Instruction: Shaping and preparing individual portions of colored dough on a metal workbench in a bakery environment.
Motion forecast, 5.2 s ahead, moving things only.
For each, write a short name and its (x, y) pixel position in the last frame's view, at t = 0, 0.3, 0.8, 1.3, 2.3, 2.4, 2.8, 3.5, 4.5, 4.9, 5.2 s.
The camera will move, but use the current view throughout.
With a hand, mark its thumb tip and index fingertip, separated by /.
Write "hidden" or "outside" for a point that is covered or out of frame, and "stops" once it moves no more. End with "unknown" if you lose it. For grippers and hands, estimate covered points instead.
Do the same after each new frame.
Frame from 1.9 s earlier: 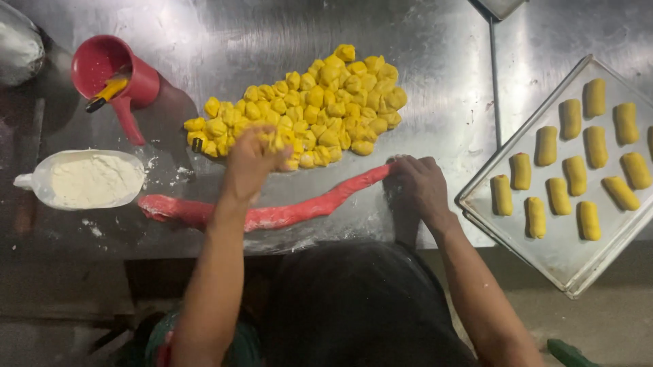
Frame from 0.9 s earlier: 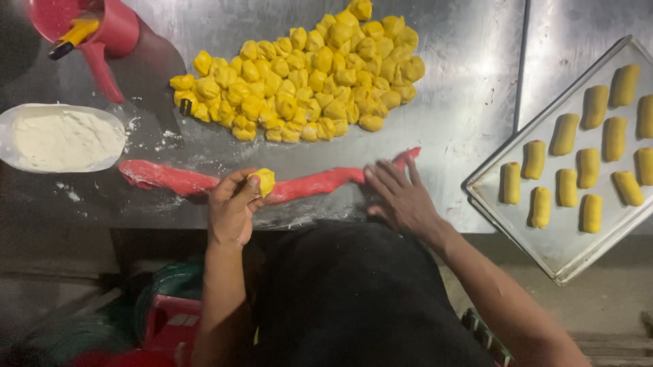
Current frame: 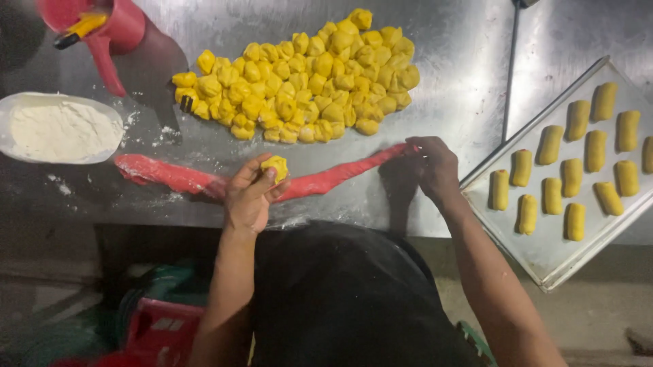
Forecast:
yellow dough portion: (274, 168) (278, 185) (283, 176) (434, 186) (443, 197) (445, 200) (445, 196) (436, 204) (440, 202) (440, 200) (440, 209)
left hand: (271, 174)/(268, 159) (269, 186)/(265, 176) (284, 173)/(283, 164) (428, 182)/(432, 166) (414, 195)/(424, 190) (406, 202)/(418, 193) (404, 223)/(418, 197) (429, 187)/(426, 179) (421, 200)/(424, 188) (419, 191)/(421, 180) (420, 200)/(422, 191)
right hand: (408, 157)/(409, 141) (405, 159)/(402, 144) (451, 143)/(453, 132) (442, 186)/(450, 160) (427, 203)/(422, 194) (440, 196)/(442, 178) (420, 221)/(432, 192) (433, 186)/(439, 180) (439, 201)/(434, 192) (431, 194)/(432, 188) (430, 206)/(430, 197)

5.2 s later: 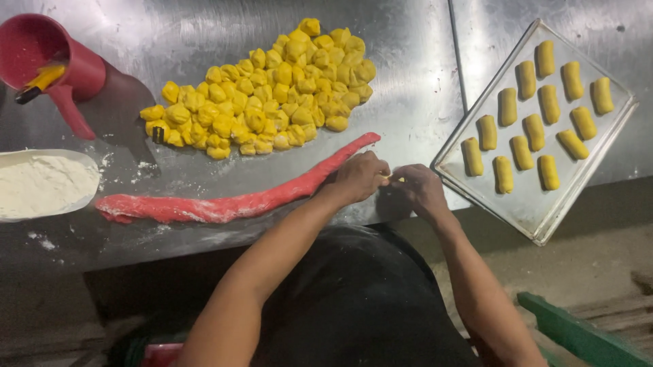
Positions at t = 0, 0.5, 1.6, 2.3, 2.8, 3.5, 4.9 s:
yellow dough portion: (393, 179) hidden (389, 187) (555, 209) (582, 196) stops
metal tray of dough rolls: (536, 129) (536, 129) (536, 129) (536, 129) (546, 134) (558, 138) (514, 128)
left hand: (386, 182)/(387, 172) (370, 180)/(376, 171) (258, 199)/(255, 198) (403, 195)/(395, 193) (447, 156)/(438, 152) (474, 155)/(452, 163) (313, 182)/(311, 181)
right hand: (396, 185)/(394, 176) (388, 190)/(384, 171) (395, 186)/(404, 178) (543, 213)/(557, 209) (572, 193)/(585, 184) (593, 203)/(571, 209) (490, 189)/(487, 189)

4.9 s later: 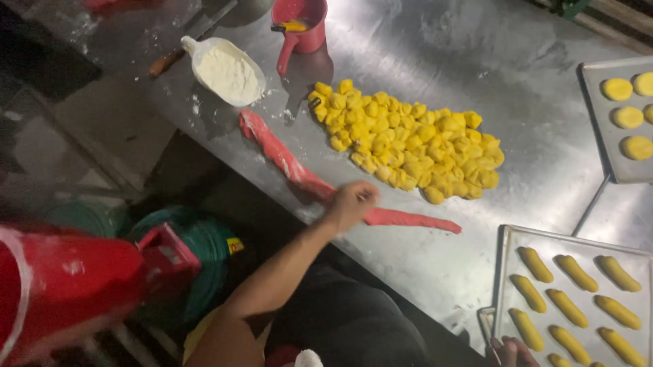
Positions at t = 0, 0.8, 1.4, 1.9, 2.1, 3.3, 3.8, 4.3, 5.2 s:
metal tray of dough rolls: (576, 306) (541, 297) (555, 344) (546, 350) stops
small dark razor blade: (314, 103) (334, 104) (456, 234) (496, 316) (505, 312) (274, 284) hidden hidden hidden
handful of yellow dough balls: hidden hidden hidden hidden hidden (503, 212) (477, 178) outside outside
left hand: (377, 196)/(376, 195) (333, 108)/(336, 107) (453, 238)/(453, 233) (497, 320)/(495, 313) (504, 319)/(500, 312) (275, 285)/(271, 283) (273, 289)/(270, 291) (268, 287)/(265, 288) unknown
right hand: (509, 338)/(506, 337) (426, 301)/(434, 300) outside outside outside (466, 190)/(487, 188) (472, 182)/(479, 177) outside (477, 108)/(475, 107)

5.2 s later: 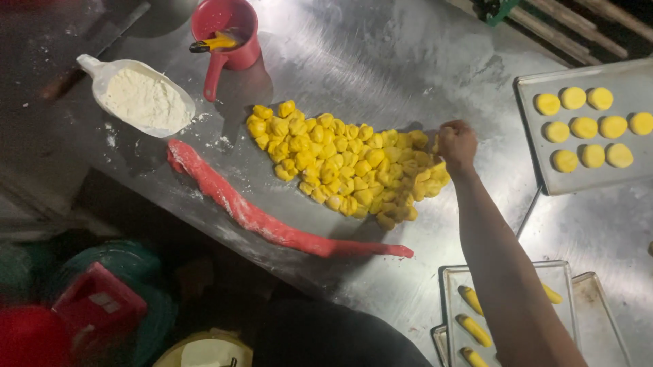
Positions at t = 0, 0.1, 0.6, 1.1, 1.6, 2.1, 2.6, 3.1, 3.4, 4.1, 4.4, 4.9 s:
small dark razor blade: hidden hidden (180, 246) (329, 237) (203, 288) (273, 255) (257, 268) (323, 264) (433, 295) (503, 322) (493, 319) (503, 318)
handful of yellow dough balls: hidden hidden hidden hidden hidden hidden (424, 193) (586, 233) outside hidden hidden hidden
right hand: (442, 126)/(440, 125) (431, 131)/(432, 131) (560, 179)/(555, 174) (501, 215)/(509, 208) (446, 165)/(449, 167) (621, 178)/(620, 173) (425, 206)/(438, 193) (639, 293)/outside (548, 339)/(565, 338) (518, 345)/(533, 342) (515, 343)/(530, 342) (510, 343)/(524, 343)

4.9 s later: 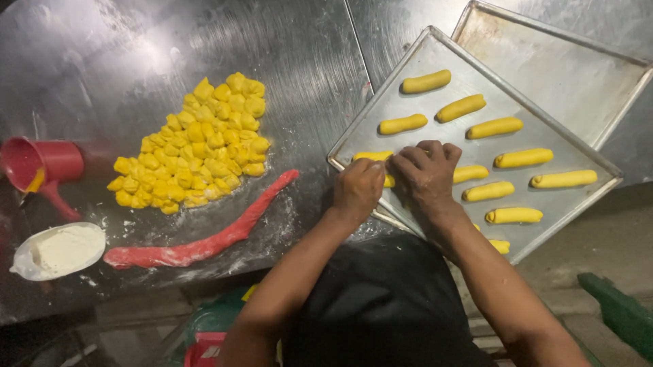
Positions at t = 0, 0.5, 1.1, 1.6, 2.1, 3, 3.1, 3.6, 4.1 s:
metal tray of dough rolls: (471, 166) (471, 166) (471, 166) (471, 166) (471, 166) (471, 166) (471, 166) (441, 169) (460, 164)
small dark razor blade: (370, 155) (382, 145) (409, 130) (399, 110) (431, 90) (432, 127) (449, 112) (418, 137) (385, 162)
left hand: (376, 176)/(376, 171) (377, 153)/(377, 150) (398, 146)/(398, 145) (401, 116)/(401, 113) (421, 109)/(420, 105) (437, 135)/(438, 126) (442, 130)/(443, 121) (329, 195)/(329, 193) (387, 162)/(388, 154)
right hand: (391, 168)/(392, 160) (402, 144)/(401, 130) (417, 144)/(416, 133) (431, 103)/(435, 94) (439, 103)/(443, 96) (459, 122)/(466, 112) (458, 122)/(465, 114) (562, 165)/(577, 165) (503, 168)/(517, 165)

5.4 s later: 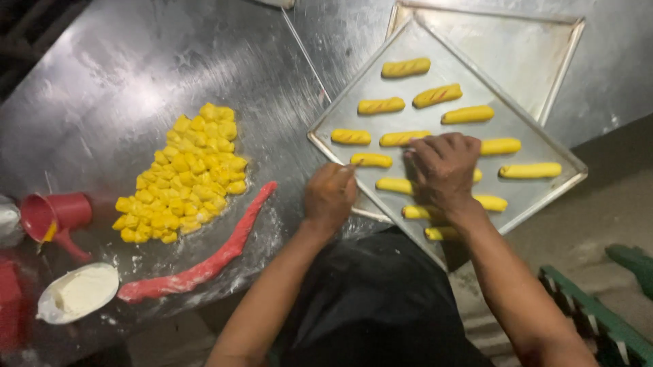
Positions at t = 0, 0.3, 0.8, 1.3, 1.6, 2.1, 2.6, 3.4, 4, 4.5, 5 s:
small dark razor blade: (355, 166) (359, 165) (357, 171) (380, 183) (377, 188) (373, 197) (413, 160) (440, 158) (459, 137) (476, 118) (475, 141)
left hand: (357, 174)/(358, 170) (356, 176)/(355, 173) (356, 180)/(357, 175) (370, 192)/(368, 191) (376, 196)/(375, 193) (372, 204)/(373, 199) (408, 171)/(406, 173) (441, 165)/(442, 161) (459, 134)/(458, 131) (470, 128)/(470, 124) (471, 151)/(470, 148)
right hand: (406, 156)/(410, 145) (375, 173)/(373, 162) (373, 171)/(377, 165) (386, 195)/(387, 184) (391, 195)/(391, 185) (414, 193)/(416, 187) (451, 158)/(456, 147) (465, 158)/(473, 151) (484, 123)/(493, 115) (487, 123)/(496, 118) (496, 145)/(505, 137)

